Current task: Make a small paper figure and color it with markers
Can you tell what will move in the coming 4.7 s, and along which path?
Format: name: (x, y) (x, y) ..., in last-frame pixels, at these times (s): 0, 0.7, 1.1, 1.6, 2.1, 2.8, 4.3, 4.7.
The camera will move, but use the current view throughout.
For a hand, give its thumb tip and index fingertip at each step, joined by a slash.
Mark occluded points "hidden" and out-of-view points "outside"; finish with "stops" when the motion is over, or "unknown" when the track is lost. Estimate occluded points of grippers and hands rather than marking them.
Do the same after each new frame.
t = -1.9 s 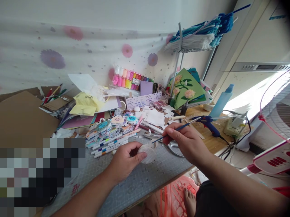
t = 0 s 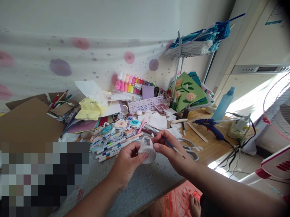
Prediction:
small white paper basket figure: (147, 153) (149, 159) (147, 152) (147, 152) (145, 148) (154, 168) (152, 172) (156, 162)
thin blue paintbrush: (170, 145) (170, 142) (169, 143) (167, 148) (168, 143) (180, 162) hidden hidden
left hand: (149, 152)/(147, 151) (150, 158)/(145, 159) (148, 151)/(145, 151) (147, 149)/(144, 153) (148, 150)/(148, 147) (155, 168)/(151, 167) (153, 174)/(147, 176) (155, 164)/(148, 163)
right hand: (153, 146)/(159, 142) (155, 149)/(158, 142) (154, 148)/(158, 142) (150, 151)/(157, 145) (154, 147)/(159, 141) (162, 168)/(169, 158) (183, 147)/(177, 145) (182, 139)/(175, 138)

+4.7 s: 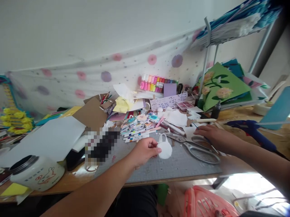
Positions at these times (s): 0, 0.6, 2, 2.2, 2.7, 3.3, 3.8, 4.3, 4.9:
small white paper basket figure: (164, 149) (161, 138) (161, 149) (161, 147) (161, 143) (163, 141) (164, 141) (164, 145) (164, 145)
left hand: (163, 150)/(158, 148) (162, 144)/(158, 143) (162, 149)/(159, 148) (161, 147)/(157, 147) stops
right hand: (202, 137)/(193, 136) (174, 148)/(172, 140) (166, 151)/(168, 155) (165, 150)/(168, 153) (161, 146)/(167, 147) (167, 139)/(169, 141) (169, 138)/(171, 141) (173, 137)/(174, 141) (172, 139)/(173, 142)

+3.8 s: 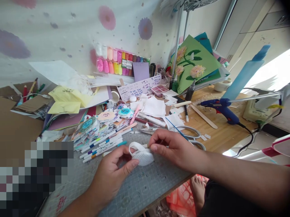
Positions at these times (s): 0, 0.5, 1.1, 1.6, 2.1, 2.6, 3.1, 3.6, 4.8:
small white paper basket figure: (143, 156) (144, 158) (143, 159) (139, 157) (144, 163) (149, 165) (145, 175) stops
white paper strip: hidden hidden hidden hidden hidden hidden hidden (147, 127) (131, 162)
left hand: (138, 158)/(135, 157) (138, 160)/(134, 159) (138, 160)/(134, 160) (135, 153)/(133, 161) (140, 159)/(135, 163) (141, 186)/(141, 188) (108, 138)/(111, 135) (133, 164)/(141, 162) (114, 138)/(115, 156)
right hand: (150, 147)/(153, 150) (155, 143)/(157, 149) (154, 147)/(156, 151) (186, 153)/(197, 168) (162, 173)/(153, 148) (153, 161)/(149, 141) (155, 129)/(143, 122) (149, 123)/(148, 124) (142, 150)/(144, 152)

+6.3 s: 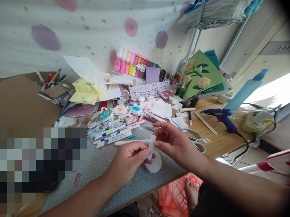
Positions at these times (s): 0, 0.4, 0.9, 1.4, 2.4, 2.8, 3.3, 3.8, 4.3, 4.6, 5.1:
thin blue paintbrush: (179, 128) (179, 128) (179, 128) (179, 128) (179, 128) (190, 124) (208, 130) stops
large silver scissors: (186, 137) (186, 137) (186, 137) (186, 137) (186, 137) (186, 137) (194, 141) (213, 140) (226, 180) (226, 191) (232, 203)
white paper strip: (151, 146) (150, 149) (150, 152) (154, 149) (149, 139) (147, 134) (160, 122) (153, 120) (162, 128) (167, 135) (170, 139)
left hand: (152, 150)/(153, 158) (151, 148)/(150, 158) (149, 146)/(148, 161) (153, 153)/(150, 157) (147, 141)/(144, 147) (148, 135)/(143, 140) (162, 124)/(155, 126) (154, 123)/(150, 127) (163, 130)/(159, 133) (169, 137)/(162, 139) (172, 142)/(165, 143)
right hand: (155, 144)/(153, 127) (157, 146)/(156, 141) (153, 150)/(154, 139) (156, 149)/(158, 139) (189, 142)/(182, 136) (193, 132)/(188, 133) (189, 141)/(177, 133) (196, 146)/(188, 131) (203, 185)/(186, 170) (203, 183)/(187, 177) (207, 204)/(190, 184)

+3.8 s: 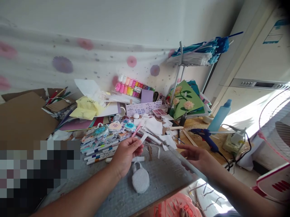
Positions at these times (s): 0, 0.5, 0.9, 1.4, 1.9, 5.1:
large silver scissors: (177, 154) (177, 181) (180, 192) (184, 201) (184, 204) hidden
white paper strip: (144, 138) (150, 146) (154, 152) (156, 156) (153, 163) (151, 152)
left hand: (144, 141)/(141, 144) (151, 147)/(148, 150) (156, 154)/(151, 156) (158, 158)/(153, 160) (159, 158)/(154, 161) (156, 155)/(148, 153)
right hand: (180, 164)/(175, 150) (183, 202)/(171, 188) (184, 200)/(173, 198) outside/(175, 206) outside/(174, 216) unknown

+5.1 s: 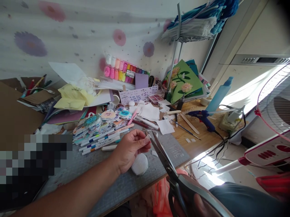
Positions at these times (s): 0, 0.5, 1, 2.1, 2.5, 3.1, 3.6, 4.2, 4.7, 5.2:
large silver scissors: hidden hidden hidden (149, 172) (166, 159) (194, 137) (180, 133) (168, 131) (183, 135) (174, 166)
white paper strip: (148, 137) (149, 139) (146, 136) (131, 134) (131, 134) (131, 134) (131, 134) (152, 138) (150, 134) (149, 132)
left hand: (153, 139)/(144, 138) (153, 141)/(145, 137) (148, 136)/(142, 136) outside outside (113, 136)/(112, 131) (123, 134)/(119, 137) (163, 145)/(156, 142) (152, 136)/(147, 139) (147, 135)/(144, 137)

